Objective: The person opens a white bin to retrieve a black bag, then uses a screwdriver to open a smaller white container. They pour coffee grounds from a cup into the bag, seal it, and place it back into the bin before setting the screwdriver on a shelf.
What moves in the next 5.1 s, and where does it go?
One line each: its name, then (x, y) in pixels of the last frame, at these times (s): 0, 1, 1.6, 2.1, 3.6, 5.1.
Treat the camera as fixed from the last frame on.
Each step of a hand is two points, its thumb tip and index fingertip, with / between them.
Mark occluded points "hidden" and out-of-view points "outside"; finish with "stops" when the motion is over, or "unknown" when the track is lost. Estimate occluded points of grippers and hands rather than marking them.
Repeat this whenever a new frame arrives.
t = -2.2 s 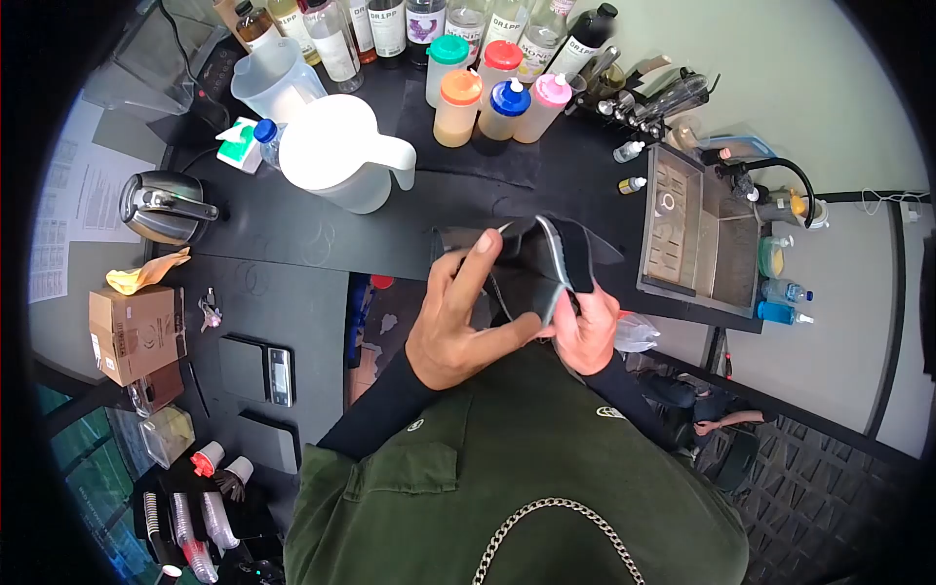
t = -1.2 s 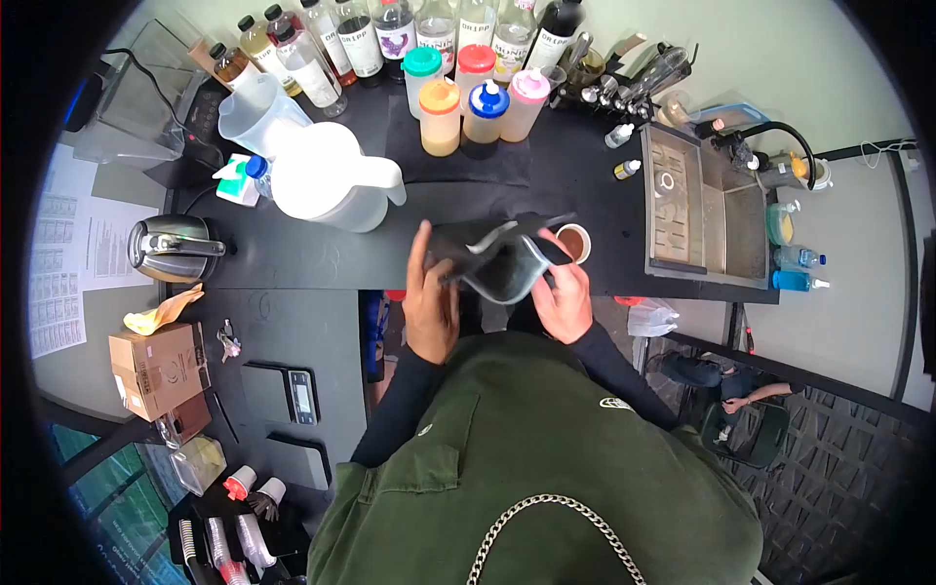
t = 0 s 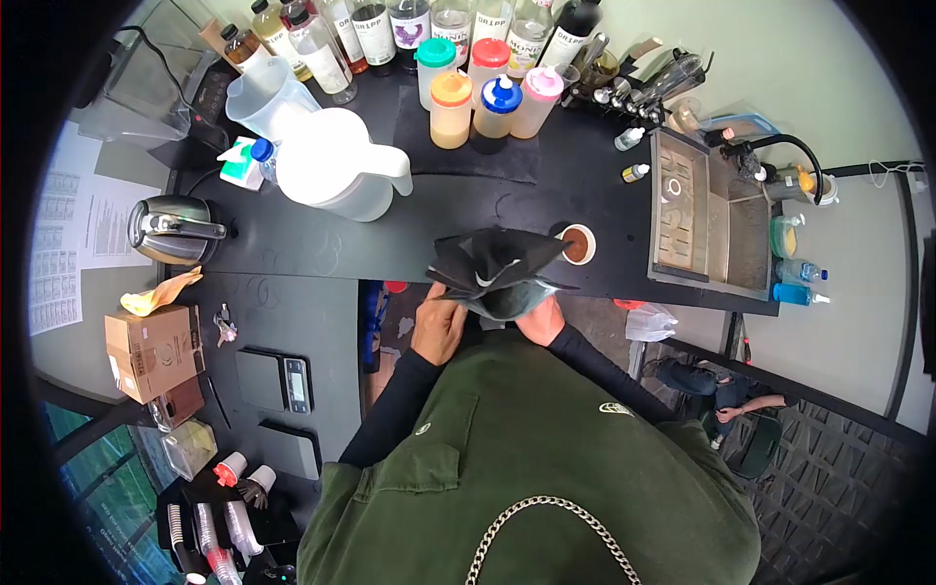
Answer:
black zip pouch: (497, 271) (497, 257) (489, 274) (519, 263) (480, 276) (464, 270)
white paper cup: (576, 244) hidden hidden (576, 245) (545, 265) (495, 266)
left hand: (458, 304)/(459, 294) (464, 286)/(462, 268) (505, 312)/(493, 283) (538, 308)/(503, 285) (508, 310)/(508, 293) (503, 297)/(464, 235)
right hand: (511, 293)/(513, 266) (553, 276)/(544, 258) (549, 286)/(536, 250) (561, 266)/(594, 232) (563, 295)/(527, 243) (506, 301)/(489, 250)

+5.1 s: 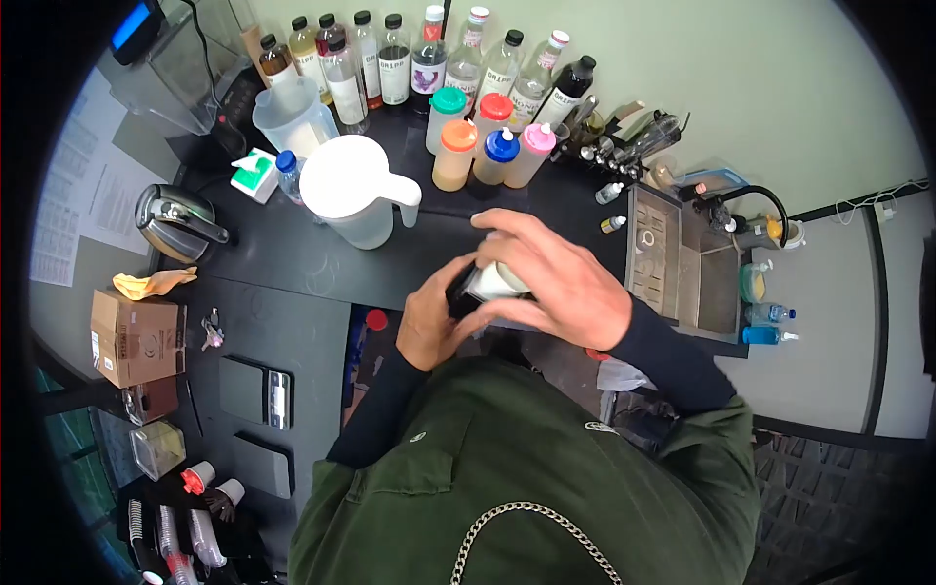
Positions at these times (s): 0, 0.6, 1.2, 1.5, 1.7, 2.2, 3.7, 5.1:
black zip pouch: (465, 290) (458, 271) (472, 279) (461, 281) (459, 275) (464, 278) (476, 281) (490, 271)
white paper cup: (499, 279) (515, 263) (512, 273) (505, 256) (502, 253) (516, 263) (534, 261) (560, 287)
left hand: (496, 317)/(468, 259) (505, 304)/(475, 232) (509, 312)/(496, 244) (496, 299)/(477, 242) (501, 293)/(469, 225) (520, 302)/(489, 237) (526, 309)/(485, 241) (524, 322)/(455, 239)
right hand: (506, 309)/(495, 264) (531, 304)/(560, 225) (481, 321)/(521, 246) (492, 304)/(536, 240) (541, 310)/(583, 234) (507, 291)/(543, 237) (517, 298)/(557, 242) (541, 316)/(574, 272)

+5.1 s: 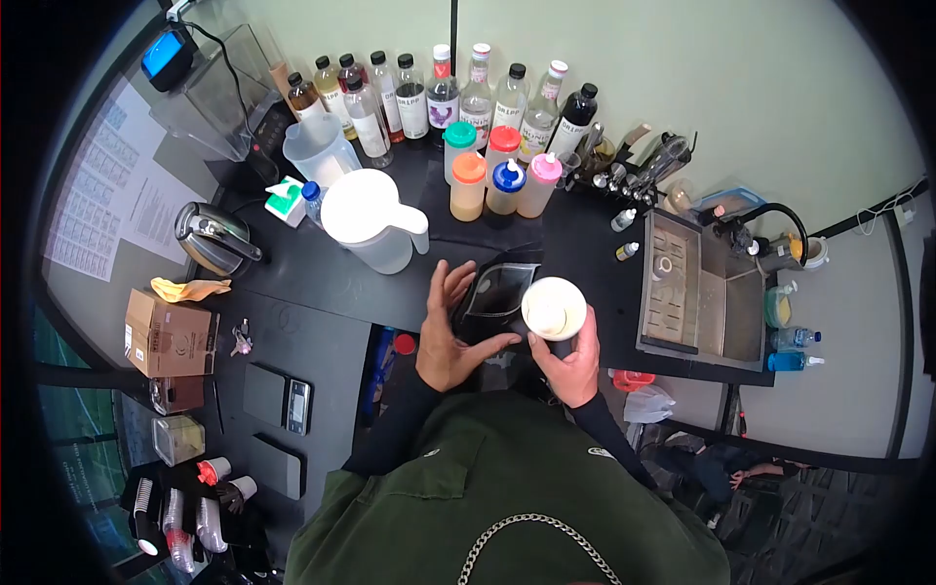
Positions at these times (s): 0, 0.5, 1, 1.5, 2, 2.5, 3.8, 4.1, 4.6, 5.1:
black zip pouch: (494, 295) (498, 315) (498, 315) (498, 315) (498, 315) (498, 315) (478, 321) (461, 287) (453, 355) (391, 416)
white paper cup: (553, 310) (557, 395) (385, 577) outside (208, 543) hidden hidden hidden hidden hidden
left hand: (514, 341)/(445, 262) (587, 406)/(538, 342) (406, 545)/(357, 558) (211, 570)/(207, 584) (215, 536)/(203, 545) outside (469, 350)/(447, 300) (460, 326)/(455, 318) (466, 404)/(460, 389) (409, 453)/(406, 438)
right hand: (534, 338)/(565, 295) (538, 390)/(535, 359) (498, 462)/(480, 458) (368, 509)/(358, 501) (352, 518)/(347, 506) (521, 390)/(527, 372) (501, 334)/(498, 283) (496, 313)/(492, 297) (489, 387)/(481, 378) (433, 424)/(431, 427)

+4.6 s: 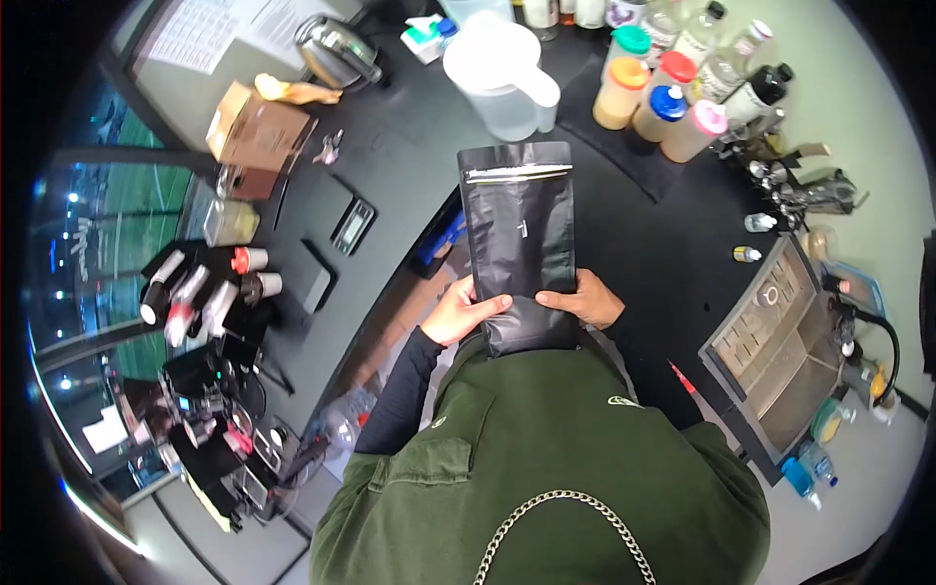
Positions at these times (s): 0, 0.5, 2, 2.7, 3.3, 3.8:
black zip pouch: (522, 246) (436, 270) (396, 401) (423, 468) (425, 501) (377, 521)
left hand: (507, 301)/(511, 283) (427, 318)/(432, 302) (395, 425)/(404, 412) (420, 499)/(415, 487) (426, 518)/(430, 508) (378, 537)/(381, 532)
right hand: (540, 296)/(538, 284) (464, 301)/(462, 305) (393, 392)/(396, 394) (413, 453)/(419, 457) (404, 505)/(411, 502) (360, 526)/(365, 520)

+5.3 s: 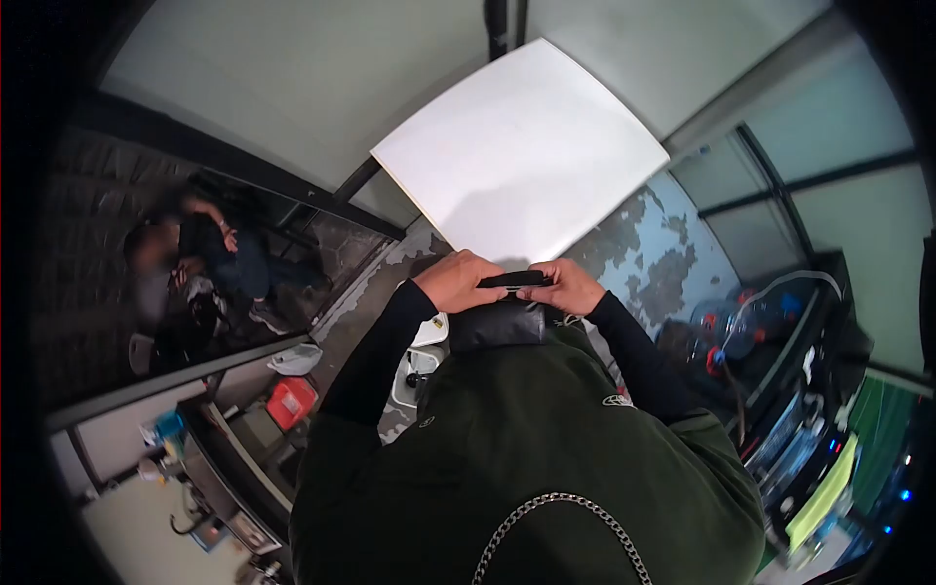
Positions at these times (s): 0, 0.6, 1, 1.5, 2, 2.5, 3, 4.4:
black zip pouch: (502, 310) (526, 262) (514, 279) (457, 321) (435, 354) (492, 372) (487, 434) (406, 385)
left hand: (502, 294)/(492, 285) (525, 237)/(511, 237) (488, 290)/(478, 288) (421, 338)/(418, 331) (406, 381)/(407, 370) (472, 398)/(467, 386) (472, 466)/(479, 446) (469, 431)/(477, 432)
right hand: (524, 297)/(521, 295) (534, 232)/(541, 231) (522, 242)/(525, 244) (465, 282)/(464, 286) (440, 318)/(444, 319) (482, 340)/(485, 344) (488, 422)/(466, 415) (403, 386)/(405, 377)

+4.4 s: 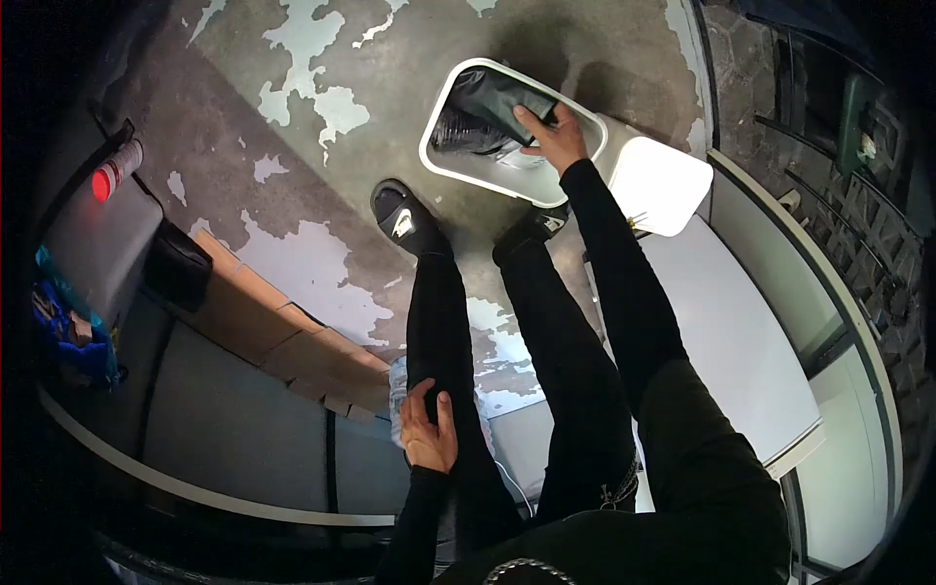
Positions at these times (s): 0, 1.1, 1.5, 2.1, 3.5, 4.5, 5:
small silvery white packet: (518, 156) (518, 156) (541, 152) outside outside hidden hidden
left hand: (444, 397)/(427, 385) (452, 397)/(441, 391) (457, 395)/(442, 388) outside/(430, 554) unknown
right hand: (516, 111)/(523, 106) (522, 141)/(519, 129) (564, 174)/(557, 155) outside unknown

